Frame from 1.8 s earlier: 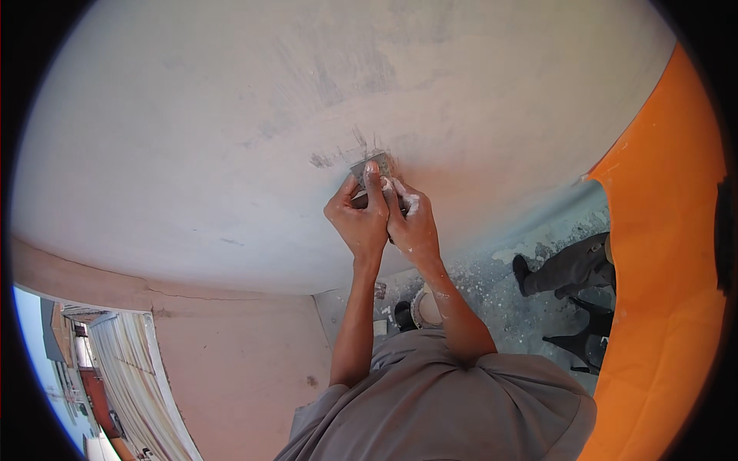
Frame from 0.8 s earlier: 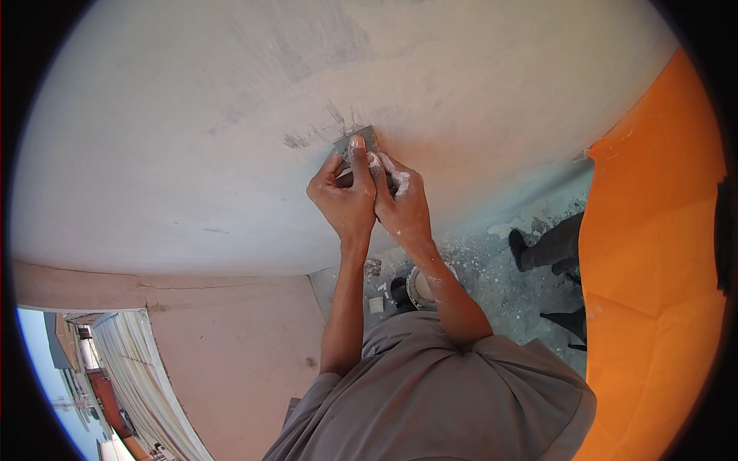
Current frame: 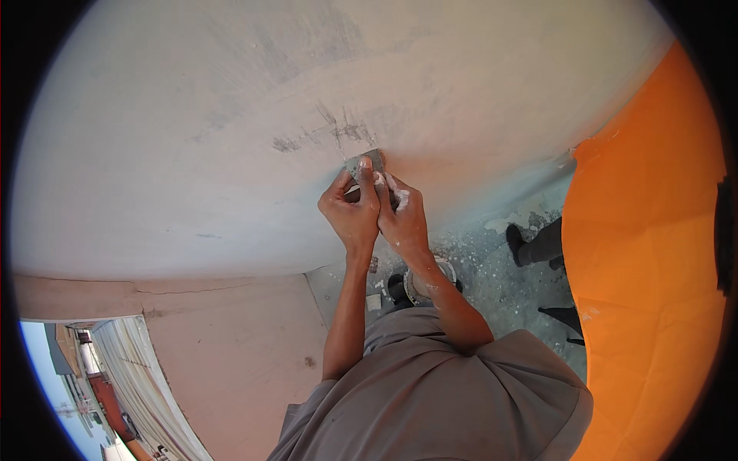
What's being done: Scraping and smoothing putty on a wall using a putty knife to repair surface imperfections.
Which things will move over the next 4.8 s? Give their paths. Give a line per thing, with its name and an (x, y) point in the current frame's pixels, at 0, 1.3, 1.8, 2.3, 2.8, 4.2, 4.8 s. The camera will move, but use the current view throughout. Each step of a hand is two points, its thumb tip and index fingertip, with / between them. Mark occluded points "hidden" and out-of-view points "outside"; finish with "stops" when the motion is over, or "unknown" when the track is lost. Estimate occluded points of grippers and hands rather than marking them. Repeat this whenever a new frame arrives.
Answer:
metal putty knife: (367, 167) (367, 173) (366, 179) (365, 177) (363, 170) (368, 181) (370, 182)
left hand: (365, 163)/(374, 174) (366, 167)/(371, 177) (365, 173)/(372, 186) (362, 170)/(369, 180) (361, 168)/(368, 177) (365, 177)/(371, 182) (369, 180)/(375, 190)

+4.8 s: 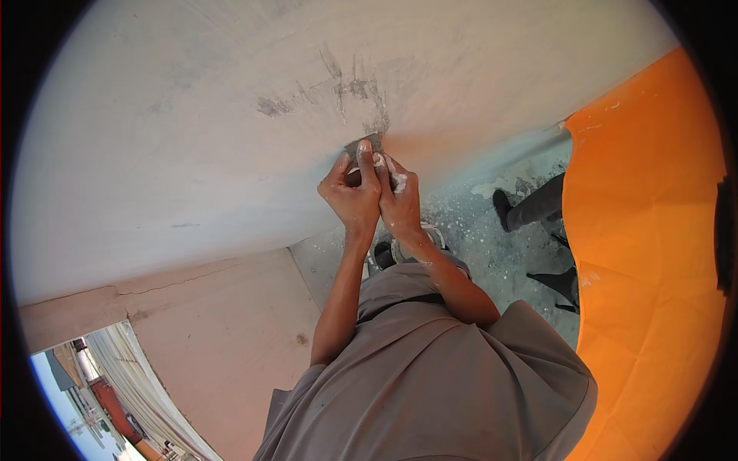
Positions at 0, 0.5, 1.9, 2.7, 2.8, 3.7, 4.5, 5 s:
right hand: (376, 161)/(368, 163) (377, 162)/(367, 162) (380, 167)/(369, 170) (379, 173)/(368, 181) (378, 173)/(368, 181) (378, 168)/(365, 179) stops

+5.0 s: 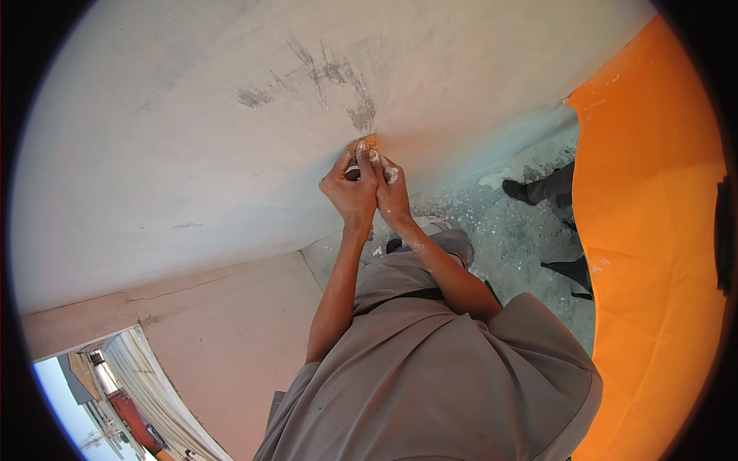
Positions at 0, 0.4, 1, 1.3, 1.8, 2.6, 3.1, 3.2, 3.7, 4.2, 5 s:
metal putty knife: (364, 150) (366, 143) (374, 134) (371, 135) (366, 147) (364, 154) (378, 166) (374, 160) (373, 152) (362, 163) (358, 165)
left hand: (366, 144)/(365, 140) (368, 139)/(370, 149) (371, 138)/(371, 137) (369, 134)/(370, 135) (365, 139)/(369, 158) (335, 178)/(334, 163) (362, 182)/(373, 171) (375, 173)/(386, 163) (369, 156)/(375, 157) (361, 162)/(363, 172) (354, 162)/(359, 163)
right hand: (374, 152)/(359, 164) (376, 147)/(363, 161) (380, 145)/(368, 160) (380, 140)/(370, 158) (377, 149)/(368, 164) (369, 157)/(362, 165) (383, 175)/(374, 187) (379, 169)/(369, 177) (377, 162)/(368, 158) (368, 172)/(356, 187) (363, 172)/(356, 188)

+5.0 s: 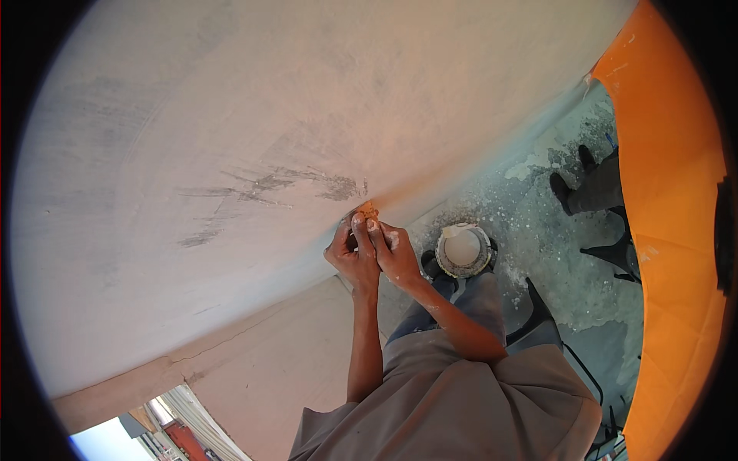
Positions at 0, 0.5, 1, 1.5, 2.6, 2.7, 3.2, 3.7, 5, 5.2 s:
left hand: (356, 216)/(363, 212) (362, 218)/(361, 212) (365, 212)/(375, 210) (367, 211)/(377, 208) stops

